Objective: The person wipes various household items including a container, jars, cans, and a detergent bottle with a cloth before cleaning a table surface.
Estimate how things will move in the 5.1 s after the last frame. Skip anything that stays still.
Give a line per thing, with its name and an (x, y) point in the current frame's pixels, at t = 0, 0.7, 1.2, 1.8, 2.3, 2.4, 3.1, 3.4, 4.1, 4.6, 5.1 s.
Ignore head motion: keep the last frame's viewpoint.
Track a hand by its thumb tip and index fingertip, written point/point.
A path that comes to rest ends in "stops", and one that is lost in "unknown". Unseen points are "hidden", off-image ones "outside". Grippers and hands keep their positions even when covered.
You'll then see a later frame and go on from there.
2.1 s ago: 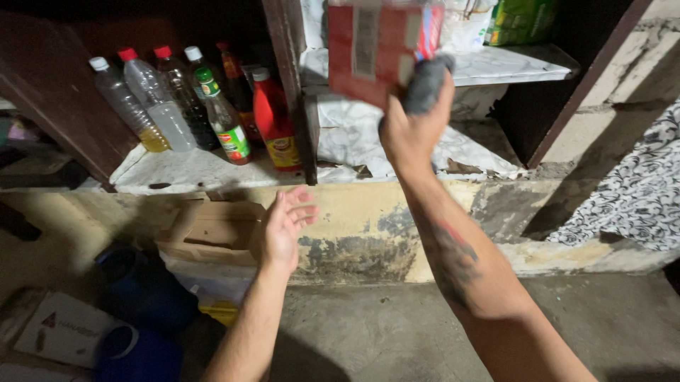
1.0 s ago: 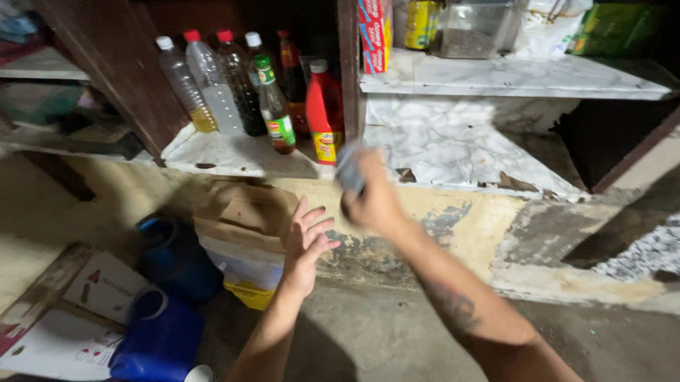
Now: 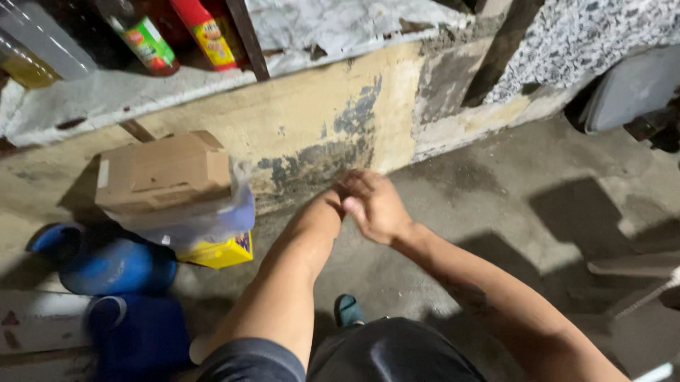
dark gray cloth: (348, 244) (428, 326) outside outside outside outside outside outside outside outside outside
left hand: (365, 202)/(369, 195) (433, 373)/(436, 368) outside outside outside outside outside outside outside outside outside
right hand: (336, 199)/(334, 175) outside outside outside outside outside outside outside outside outside outside

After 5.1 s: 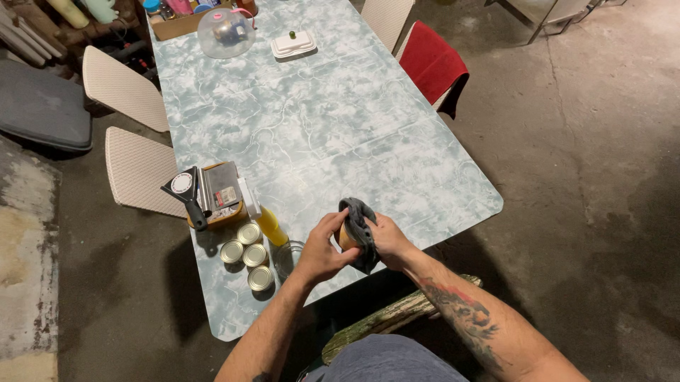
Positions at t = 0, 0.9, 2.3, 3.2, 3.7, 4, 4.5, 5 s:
dark gray cloth: (361, 229) (364, 238) (360, 242) (360, 243) (360, 243) (361, 244) (359, 247) (357, 249)
left hand: (357, 251)/(349, 210) (359, 251)/(348, 215) (356, 255)/(347, 220) (355, 256)/(347, 221) (358, 257)/(351, 221) (358, 258)/(350, 221) (355, 260)/(348, 224) (354, 264)/(347, 228)
right hand: (359, 215)/(348, 218) (360, 225)/(348, 223) (357, 227)/(344, 223) (356, 228)/(343, 224) (355, 230)/(343, 224) (354, 231)/(342, 224) (354, 233)/(343, 229) (352, 237)/(342, 234)

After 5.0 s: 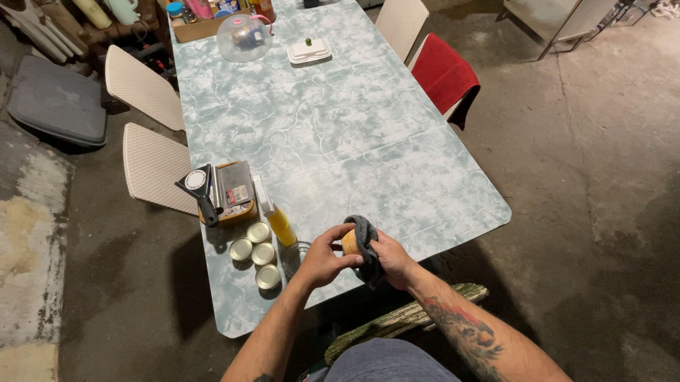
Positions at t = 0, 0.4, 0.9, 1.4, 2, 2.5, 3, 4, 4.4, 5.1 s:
dark gray cloth: (367, 248) (367, 249) (370, 246) (369, 246) (366, 247) (368, 235) (362, 239) (352, 261) (311, 278) outside
small tin can with orange label: (352, 243) (351, 243) (354, 242) (351, 244) (350, 243) (349, 236) (347, 240) (338, 272) (278, 310) outside
left hand: (363, 262)/(357, 227) (362, 263)/(356, 228) (365, 263)/(359, 224) (364, 264)/(357, 225) (362, 261)/(355, 224) (361, 254)/(353, 216) (363, 254)/(350, 225) (347, 283)/(332, 255) (301, 315)/(267, 295) outside
right hand: (363, 235)/(352, 233) (363, 238)/(352, 233) (365, 233)/(355, 230) (368, 234)/(357, 234) (363, 240)/(354, 232) (370, 222)/(358, 222) (356, 226)/(348, 229) (344, 251)/(334, 254) (316, 276)/(300, 267) outside

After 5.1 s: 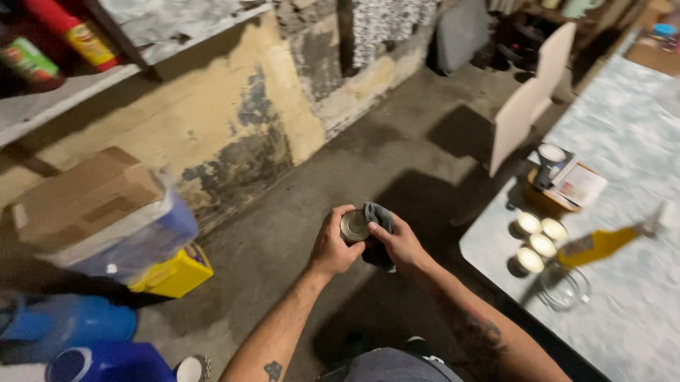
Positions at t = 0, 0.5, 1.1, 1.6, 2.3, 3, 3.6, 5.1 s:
dark gray cloth: (379, 231) (311, 166) (309, 100) (307, 90) (305, 80) (430, 156) (535, 304) (484, 203)
small tin can with orange label: (354, 225) (267, 158) (170, 23) (151, 12) outside stops
small tin can with orange label: (526, 261) (526, 261) (526, 261) (526, 261) (526, 261) (526, 261) (526, 261) (472, 199)
left hand: (363, 242)/(351, 208) (283, 169)/(256, 144) (179, 37)/(151, 10) (141, 25)/(118, 5) (245, 24)/(242, 16) (430, 147)/(428, 144) (495, 277)/(504, 248) (478, 215)/(483, 188)
right hand: (371, 222)/(367, 210) (302, 154)/(301, 152) (302, 87)/(299, 90) (301, 80)/(302, 82) (309, 70)/(307, 68) (422, 152)/(440, 144) (545, 305)/(547, 302) (486, 195)/(475, 199)

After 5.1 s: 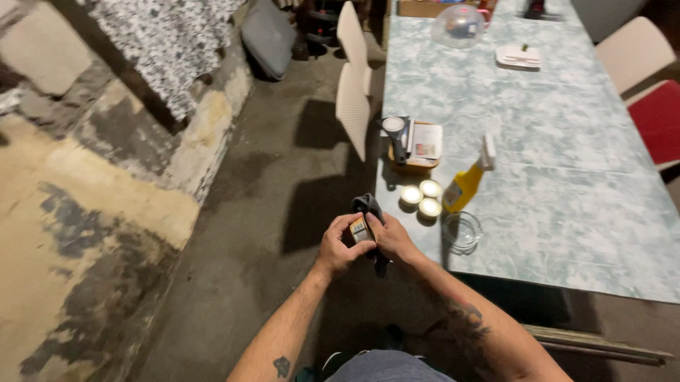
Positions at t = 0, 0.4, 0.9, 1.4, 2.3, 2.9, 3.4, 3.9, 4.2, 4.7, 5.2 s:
dark gray cloth: (372, 221) (292, 251) (239, 290) (213, 282) (230, 263) (224, 250) (202, 250) (159, 232) (112, 214) (87, 208) (154, 186)
small tin can with orange label: (360, 230) (285, 267) (232, 307) (196, 310) (204, 286) (194, 258) (177, 264) (117, 248) outside outside outside
left hand: (372, 245)/(362, 217) (291, 260)/(288, 248) (220, 297)/(227, 284) (207, 301)/(202, 286) (237, 282)/(206, 260) (229, 261)/(197, 246) (212, 263)/(178, 251) (159, 252)/(124, 242) (3, 236)/outside outside (4, 154)/outside
right hand: (369, 215)/(363, 220) (299, 263)/(290, 256) (240, 289)/(243, 284) (221, 286)/(223, 286) (219, 264)/(215, 252) (201, 235)/(199, 245) (191, 242)/(184, 248) (139, 229)/(148, 225) (96, 197)/(104, 206) (71, 190)/(79, 195) (151, 172)/(155, 176)

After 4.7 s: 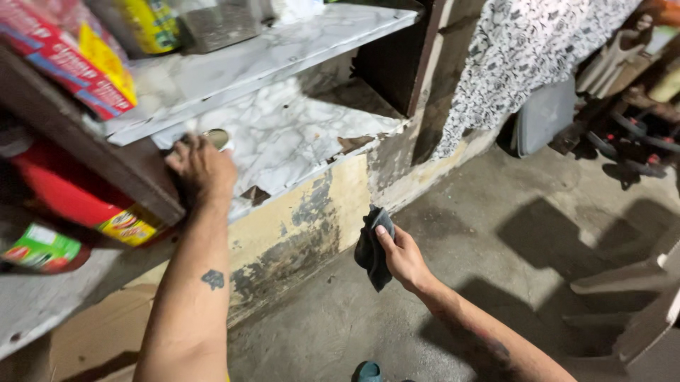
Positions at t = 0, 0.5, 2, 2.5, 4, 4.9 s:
dark gray cloth: (374, 245) (440, 270) outside outside outside outside
small tin can with orange label: (216, 141) (221, 163) hidden hidden hidden hidden
left hand: (229, 152)/(203, 136) (377, 183)/(370, 163) outside outside outside outside
right hand: (379, 227)/(372, 225) (452, 259)/(443, 256) outside outside outside outside

